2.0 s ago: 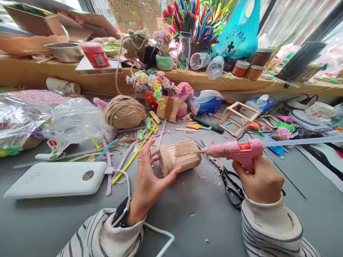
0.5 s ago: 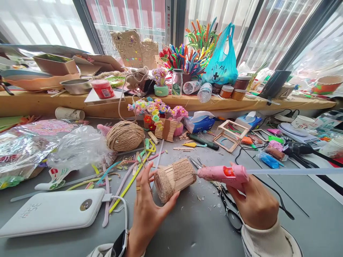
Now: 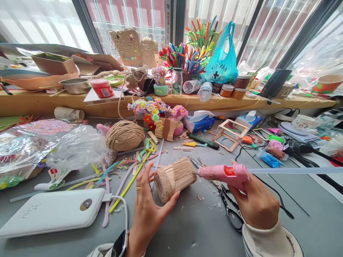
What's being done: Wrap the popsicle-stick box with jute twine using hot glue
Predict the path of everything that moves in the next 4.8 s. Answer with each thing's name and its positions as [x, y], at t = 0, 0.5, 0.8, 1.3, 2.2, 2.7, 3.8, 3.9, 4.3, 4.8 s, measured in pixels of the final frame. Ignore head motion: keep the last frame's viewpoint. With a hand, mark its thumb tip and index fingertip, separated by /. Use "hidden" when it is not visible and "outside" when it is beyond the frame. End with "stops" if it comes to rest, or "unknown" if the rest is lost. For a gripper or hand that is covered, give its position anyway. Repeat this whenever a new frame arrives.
twine-wrapped popsicle-stick box: [175, 178] [175, 178] [176, 179] [175, 179] [175, 179] [175, 179] [173, 181] [171, 181] [176, 188] [178, 192]
pink hot glue gun: [230, 175] [230, 174] [230, 175] [230, 176] [229, 176] [230, 175] [227, 155] [226, 157] [227, 163] [230, 164]
right hand: [229, 176]/[234, 164] [229, 175]/[233, 162] [228, 176]/[233, 163] [228, 176]/[232, 164] [228, 176]/[232, 164] [228, 175]/[234, 166] [223, 161]/[229, 168] [223, 163]/[227, 168] [230, 156]/[232, 157] [207, 168]/[198, 172]

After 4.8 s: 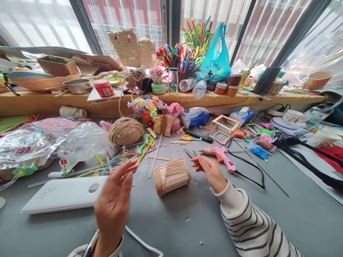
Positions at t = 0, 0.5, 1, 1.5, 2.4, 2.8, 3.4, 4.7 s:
jute twine strand: [134, 170] [185, 196] [177, 190] [161, 191] [176, 180] [176, 179] [179, 175] [179, 176]
left hand: [129, 177]/[130, 163] [165, 202]/[182, 194] [159, 200]/[167, 192] [130, 210]/[133, 200] [157, 181]/[166, 179] [159, 179]/[168, 176] [165, 181]/[172, 180] [166, 181]/[172, 179]
right hand: [199, 156]/[191, 162] [194, 206]/[186, 180] [192, 188]/[192, 188] [194, 180]/[195, 181] [196, 167]/[194, 172] [191, 164]/[181, 174] [188, 171]/[184, 181] [186, 174]/[185, 182]

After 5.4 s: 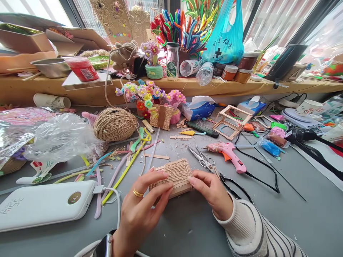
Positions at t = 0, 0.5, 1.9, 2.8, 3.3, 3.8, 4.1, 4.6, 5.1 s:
jute twine strand: [180, 181] [180, 181] [180, 181] [174, 184] [168, 187] [165, 185] stops
left hand: [163, 188]/[172, 188] [164, 187]/[172, 187] [164, 188]/[173, 187] [160, 185]/[157, 169] [152, 191]/[149, 195] [147, 188]/[153, 185] [153, 187]/[152, 181] [157, 182]/[153, 171] [158, 184]/[154, 172]
right hand: [188, 177]/[189, 188] [189, 179]/[185, 185] [188, 180]/[184, 186] [189, 179]/[185, 186] [189, 180]/[187, 188] [189, 180]/[189, 189] [189, 180]/[189, 189] [189, 179]/[190, 189] [187, 180]/[177, 178]

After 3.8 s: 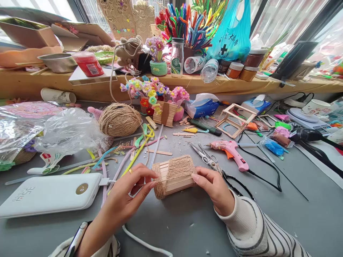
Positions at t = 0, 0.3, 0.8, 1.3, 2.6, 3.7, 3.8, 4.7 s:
left hand: [151, 182]/[157, 179] [157, 181]/[156, 175] [161, 176]/[157, 166] [162, 178]/[158, 167] [162, 179]/[159, 168] [160, 176]/[156, 166] [162, 176]/[157, 166] [162, 178]/[158, 167]
right hand: [192, 175]/[192, 184] [192, 176]/[191, 184] [192, 175]/[193, 184] [190, 175]/[180, 174] [185, 176]/[177, 174] [184, 174]/[176, 174] [184, 175]/[176, 175] [180, 177]/[176, 173]

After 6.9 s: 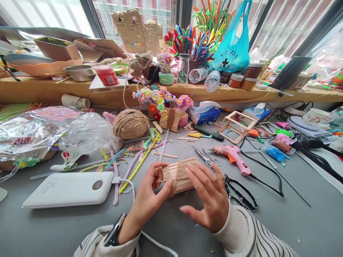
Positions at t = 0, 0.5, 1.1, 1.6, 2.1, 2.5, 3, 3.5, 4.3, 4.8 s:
left hand: [172, 178]/[167, 167] [172, 178]/[168, 167] [172, 178]/[167, 167] [172, 177]/[166, 166] [171, 177]/[167, 165] [171, 178]/[167, 165] [171, 178]/[168, 165] [171, 176]/[167, 164] [168, 178]/[164, 165] [165, 180]/[163, 177]
right hand: [182, 208]/[188, 172] [170, 220]/[183, 173] [171, 213]/[177, 174] [171, 208]/[178, 174] [167, 204]/[179, 166] [166, 204]/[182, 163] [166, 205]/[179, 163] [165, 209]/[175, 167] [170, 202]/[180, 166] [167, 210]/[174, 172]

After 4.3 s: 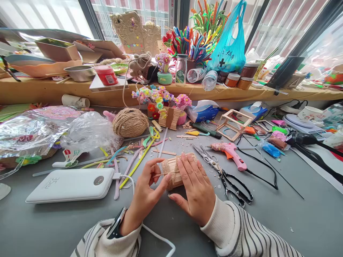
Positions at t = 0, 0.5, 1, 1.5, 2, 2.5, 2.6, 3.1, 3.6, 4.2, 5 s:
small silver scissors: [209, 156] [209, 156] [209, 156] [209, 156] [208, 154] [211, 158] [211, 159] [209, 160] [207, 175] [189, 197] [185, 194]
left hand: [167, 173]/[163, 161] [164, 175]/[162, 172] [164, 174]/[161, 172] [163, 173]/[160, 171] [163, 173]/[160, 171] [164, 173]/[161, 171] [164, 174]/[161, 171] [167, 178]/[166, 178] [166, 177]/[165, 174] [169, 177]/[169, 178] [167, 174]/[169, 174]
right hand: [169, 196]/[178, 161] [167, 203]/[173, 167] [167, 203]/[175, 164] [199, 174]/[195, 165] [210, 157]/[214, 160] [211, 161]/[213, 160] [211, 162]/[213, 160] [207, 167]/[208, 162] [199, 187]/[196, 188] [195, 211]/[188, 229] [191, 202]/[183, 226]

